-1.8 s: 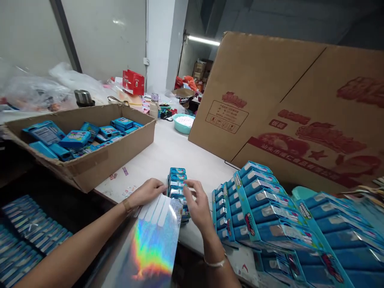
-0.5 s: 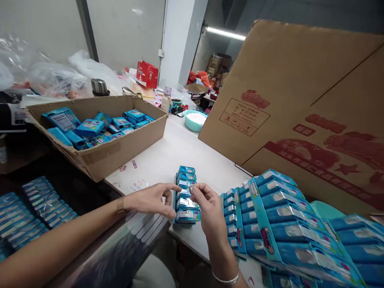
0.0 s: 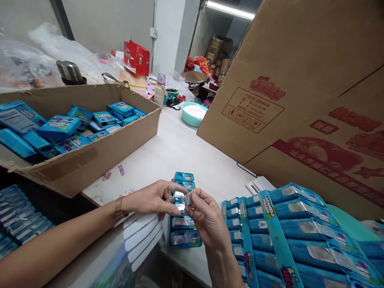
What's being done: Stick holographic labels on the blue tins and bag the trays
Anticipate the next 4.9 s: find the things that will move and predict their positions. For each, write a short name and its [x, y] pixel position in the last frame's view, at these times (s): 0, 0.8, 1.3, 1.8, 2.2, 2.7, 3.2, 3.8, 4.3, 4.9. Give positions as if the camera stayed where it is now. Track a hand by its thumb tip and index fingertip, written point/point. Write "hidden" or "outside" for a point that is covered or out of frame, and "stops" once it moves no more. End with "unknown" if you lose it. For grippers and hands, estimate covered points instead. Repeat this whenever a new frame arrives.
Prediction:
holographic label sheet: [114, 256] [112, 247] [113, 246] [123, 256] outside outside outside [105, 219] [118, 204] [118, 204]
small holographic label: [183, 200] [181, 185] [181, 185] [183, 187] [183, 187] [183, 187] [183, 187] [183, 187] hidden hidden
small holographic label: hidden hidden hidden hidden hidden hidden outside [188, 221] [183, 184] [179, 175]
left hand: [181, 213]/[187, 195] [176, 186]/[169, 191] [176, 186]/[170, 191] [175, 192]/[168, 198] [168, 214]/[168, 219] outside/[191, 271] outside/[188, 273] [150, 166]/[145, 166] [162, 158]/[170, 166] [174, 172]/[173, 177]
right hand: [194, 193]/[191, 199] [190, 183]/[189, 187] [190, 183]/[188, 187] [196, 185]/[194, 181] [173, 262]/[169, 245] outside outside [204, 211]/[202, 216] [192, 178]/[192, 181] [186, 170]/[187, 172]

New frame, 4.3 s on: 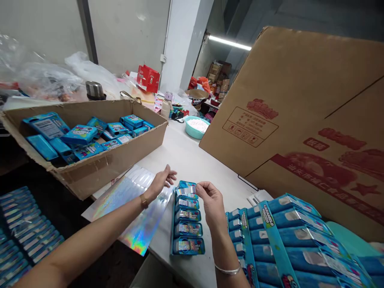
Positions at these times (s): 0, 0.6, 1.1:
small holographic label: [188, 190] [184, 182] [184, 183]
left hand: [170, 166]/[176, 175] [180, 180]/[178, 184] [179, 183]/[178, 187]
right hand: [197, 184]/[197, 188] [191, 179]/[192, 180] [192, 181]/[192, 179]

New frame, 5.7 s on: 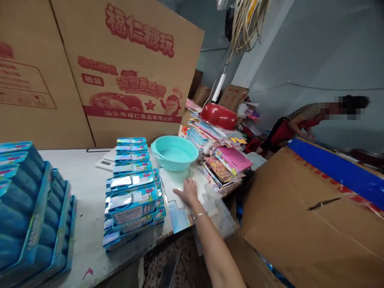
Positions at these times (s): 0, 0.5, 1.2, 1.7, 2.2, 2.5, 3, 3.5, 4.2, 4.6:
holographic label sheet: hidden hidden [194, 242] [196, 243] [207, 229] [199, 198] [188, 197] stops
stack of clear plastic bags: [207, 210] [203, 204] [195, 191] [201, 188] [196, 172] [233, 160] [179, 186] hidden outside outside
right hand: [177, 188]/[183, 181] [180, 184]/[182, 180] [193, 170]/[193, 164] [188, 194]/[189, 188] [204, 165]/[205, 163] [259, 174]/[255, 174] unknown

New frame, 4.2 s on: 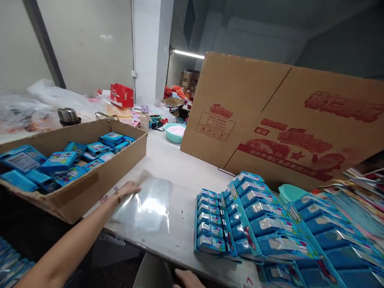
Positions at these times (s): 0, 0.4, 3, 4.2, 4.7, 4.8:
tray of blue tins: [236, 222] [236, 222] [200, 172] [205, 179] stops
tray of blue tins: hidden hidden [231, 234] [251, 257] [258, 266] [258, 266]
left hand: [145, 187]/[140, 191] [152, 186]/[146, 179] [197, 168]/[196, 167] outside [210, 262]/[197, 241] [210, 267]/[200, 246]

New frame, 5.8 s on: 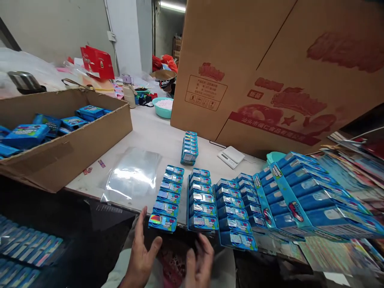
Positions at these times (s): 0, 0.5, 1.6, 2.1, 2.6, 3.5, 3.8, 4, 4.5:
tray of blue tins: [202, 202] [203, 215] [202, 218] stops
tray of blue tins: [167, 198] [167, 200] [166, 212] stops
single clear plastic bag: hidden hidden hidden [135, 181] [162, 173] outside [234, 226] [214, 193] [196, 164]
left hand: [158, 232]/[144, 210] [171, 236]/[140, 214] [132, 176]/[131, 179] [127, 168]/[126, 174] [132, 203]/[131, 184] [205, 221]/[221, 220] [200, 204]/[196, 192] [183, 168]/[178, 153] [110, 130]/[103, 134]
right hand: [189, 249]/[198, 234] [185, 237]/[222, 234] unknown

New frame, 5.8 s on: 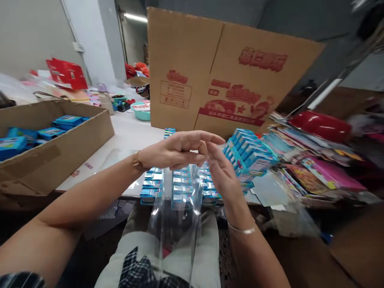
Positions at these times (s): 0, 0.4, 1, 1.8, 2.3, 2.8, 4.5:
tray of blue tins: [152, 186] [152, 186] [152, 186] [151, 177] [132, 173] [149, 156] [151, 164]
single clear plastic bag: [177, 220] [191, 251] [122, 247] [132, 238] [117, 187] [157, 141] [159, 151]
left hand: [203, 158]/[221, 139] [179, 173]/[185, 178] [140, 190]/[138, 196] [144, 188]/[146, 198] [133, 164]/[135, 170] [146, 145]/[146, 148] [141, 162]/[144, 164]
right hand: [213, 162]/[206, 149] [220, 175]/[216, 182] [164, 197]/[161, 205] [167, 191]/[165, 192] [155, 173]/[153, 180] [166, 153]/[163, 154] [161, 157]/[161, 157]

